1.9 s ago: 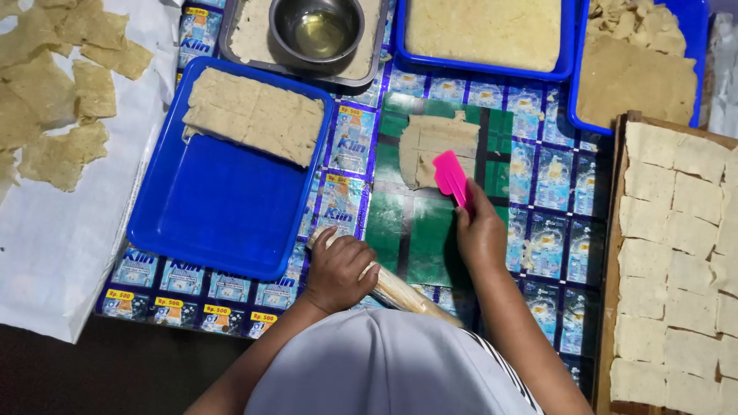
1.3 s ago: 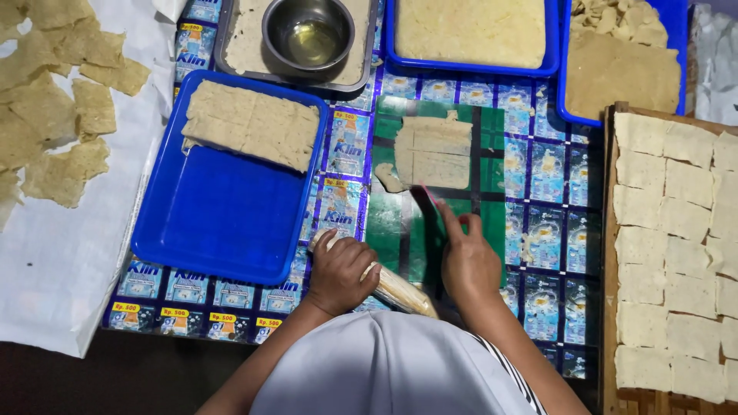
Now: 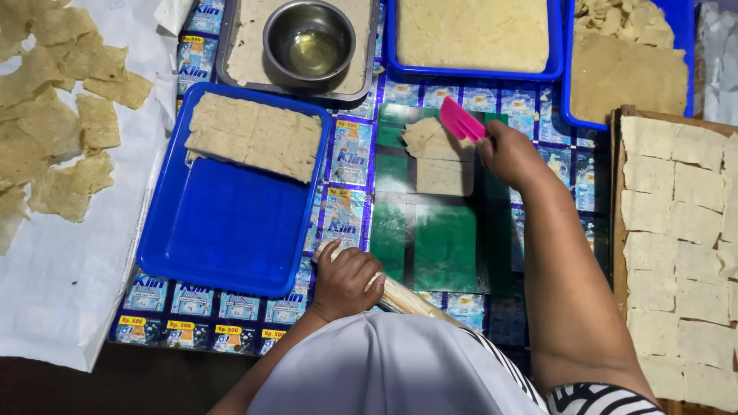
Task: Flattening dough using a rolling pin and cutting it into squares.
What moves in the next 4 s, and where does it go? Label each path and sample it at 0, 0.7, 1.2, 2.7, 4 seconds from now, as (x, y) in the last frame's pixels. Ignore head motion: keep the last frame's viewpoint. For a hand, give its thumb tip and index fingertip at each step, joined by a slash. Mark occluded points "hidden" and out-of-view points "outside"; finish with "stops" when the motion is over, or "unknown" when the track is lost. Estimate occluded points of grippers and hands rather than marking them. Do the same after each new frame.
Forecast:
pink spatula: (470, 128) (483, 204) (459, 196) (440, 199) (416, 194)
dough sheet: (441, 152) (453, 142) stops
cut dough square: (444, 176) (444, 176) (438, 175) (411, 176) outside
left hand: (384, 275)/(380, 268) (417, 231)/(423, 223) (431, 169)/(439, 178) (406, 173)/(408, 166) (565, 326)/(558, 313)
right hand: (483, 143)/(481, 140) (467, 213)/(470, 224) (460, 217)/(464, 219) (453, 211)/(459, 204) outside/(737, 376)

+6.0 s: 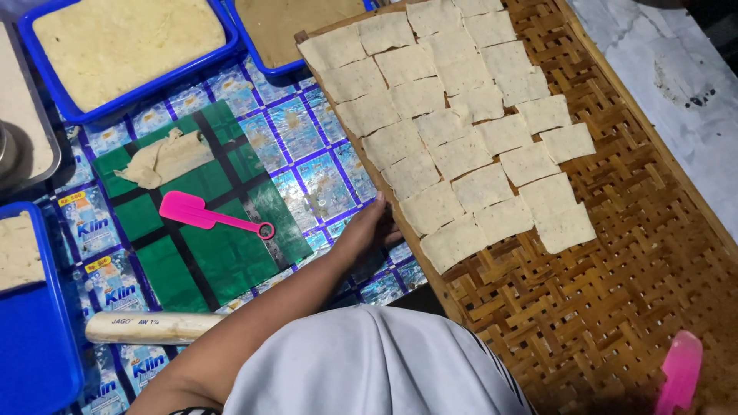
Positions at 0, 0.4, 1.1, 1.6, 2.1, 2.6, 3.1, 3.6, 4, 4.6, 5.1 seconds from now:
pink spatula: (210, 216) (210, 216) (210, 216) (210, 216) (210, 216) (210, 216) (238, 212) (211, 224) (200, 215) (231, 169) (300, 171)
plastic-wrapped rolling pin: (167, 329) (167, 329) (167, 329) (167, 329) (167, 329) (167, 329) (167, 329) (147, 350) (140, 349) (155, 345) (150, 286)
dough sheet: (166, 158) (166, 158) (166, 158) (166, 158) (166, 158) (166, 158) (166, 158) (166, 158) (166, 158) (174, 161) (115, 166)
cut dough square: (566, 228) (566, 228) (566, 228) (538, 151) (494, 115) (469, 137) stops
woven bamboo tray: (536, 219) (536, 219) (528, 206) (510, 168) (496, 149) (498, 146) (486, 123) stops
left hand: (386, 187)/(393, 199) (373, 181)/(397, 189) (355, 164)/(380, 173) (331, 91)/(359, 104) (301, 63)/(325, 72) (347, 147)/(335, 129) (213, 263)/(194, 246) (213, 345)/(178, 308) (194, 354)/(178, 321) (187, 359)/(156, 316) (172, 307)/(148, 278)

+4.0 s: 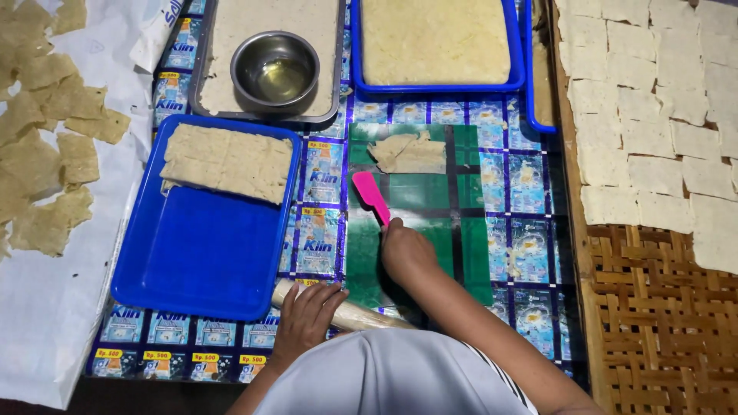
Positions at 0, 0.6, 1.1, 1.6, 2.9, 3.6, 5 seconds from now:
pink spatula: (376, 201) (423, 173) (517, 206) hidden hidden hidden (502, 169)
plastic-wrapped rolling pin: (348, 315) (357, 316) (403, 269) (410, 130) (413, 151) (416, 155) (410, 180)
left hand: (353, 331)/(344, 292) (334, 328)/(333, 281) (360, 283)/(352, 248) (382, 156)/(367, 126) (379, 143)/(370, 120) (383, 145)/(373, 118) (374, 165)/(371, 133)
right hand: (387, 228)/(398, 235) (431, 196)/(425, 210) (508, 227)/(504, 217) (454, 117)/(467, 130) (447, 129)/(452, 106) (452, 138)/(457, 102) (445, 164)/(452, 137)

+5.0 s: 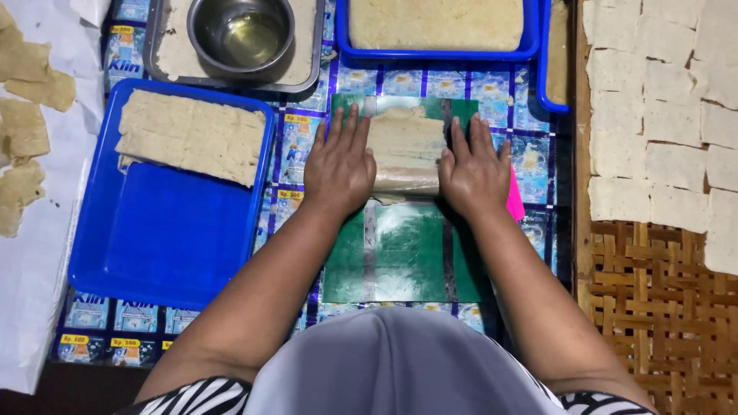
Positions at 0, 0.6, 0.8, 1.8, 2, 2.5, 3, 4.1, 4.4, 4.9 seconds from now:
plastic-wrapped rolling pin: (406, 180) (408, 189) (408, 160) (409, 146) (409, 157) (408, 201) (408, 188) (418, 159) (411, 191) (414, 161)
left hand: (371, 151)/(368, 114) (372, 158)/(367, 121) (368, 98)/(357, 61) (369, 90)/(357, 45) (374, 120)/(360, 78) (381, 213)/(379, 177) (382, 197)/(378, 164) (389, 127)/(380, 91) (383, 180)/(374, 142) (392, 136)/(377, 100)
right hand: (449, 151)/(459, 121) (449, 156)/(464, 124) (456, 97)/(478, 66) (453, 80)/(476, 47) (441, 107)/(460, 71) (438, 221)/(445, 185) (436, 206)/(445, 173) (452, 127)/(476, 97) (439, 182)/(469, 147) (447, 127)/(472, 93)

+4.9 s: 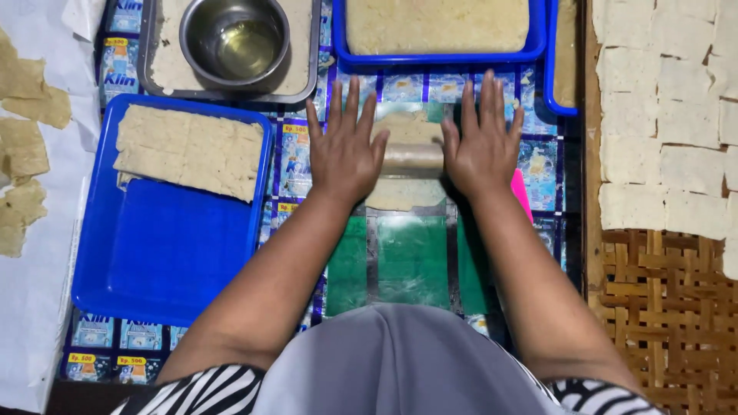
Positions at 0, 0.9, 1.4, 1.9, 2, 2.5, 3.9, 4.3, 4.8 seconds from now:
pink spatula: (522, 198) (507, 185) (483, 121) (453, 163) (482, 159) (512, 202) stops
plastic-wrapped rolling pin: (412, 160) (397, 263) (399, 268) (401, 266) (400, 264) (411, 147) (412, 149) (410, 155) (406, 185)
left hand: (389, 137)/(374, 100) (359, 260)/(367, 235) (359, 265)/(368, 240) (361, 264)/(370, 238) (360, 262)/(368, 236) (388, 167)/(382, 129) (379, 126)/(372, 100) (364, 120)/(355, 95) (363, 178)/(354, 141)
right hand: (444, 126)/(468, 90) (522, 199)/(523, 188) (485, 123)/(492, 122) (468, 164)/(460, 158) (496, 173)/(486, 161) (450, 123)/(461, 131) (452, 121)/(468, 87) (453, 116)/(466, 93) (454, 173)/(463, 137)

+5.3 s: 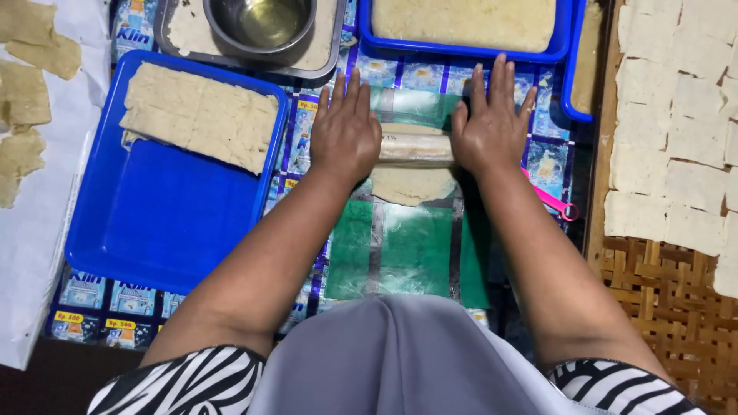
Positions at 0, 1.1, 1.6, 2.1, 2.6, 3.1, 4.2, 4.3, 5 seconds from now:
plastic-wrapped rolling pin: (415, 149) (411, 134) (419, 154) (410, 174) (417, 199) (417, 233) (399, 258) (399, 258) (391, 247)
left hand: (372, 119)/(360, 87) (375, 118)/(368, 112) (377, 121)/(378, 80) (380, 152)/(373, 120) (385, 173)/(379, 137) (390, 243)/(386, 219) (402, 208)/(399, 173) (421, 219)/(419, 186) (319, 189)/(314, 161)
right hand: (458, 108)/(478, 71) (450, 125)/(463, 127) (458, 119)/(470, 87) (451, 151)/(465, 127) (460, 166)/(469, 129) (586, 208)/(555, 168) (449, 196)/(430, 157) (466, 192)/(448, 151) (431, 268)/(424, 233)

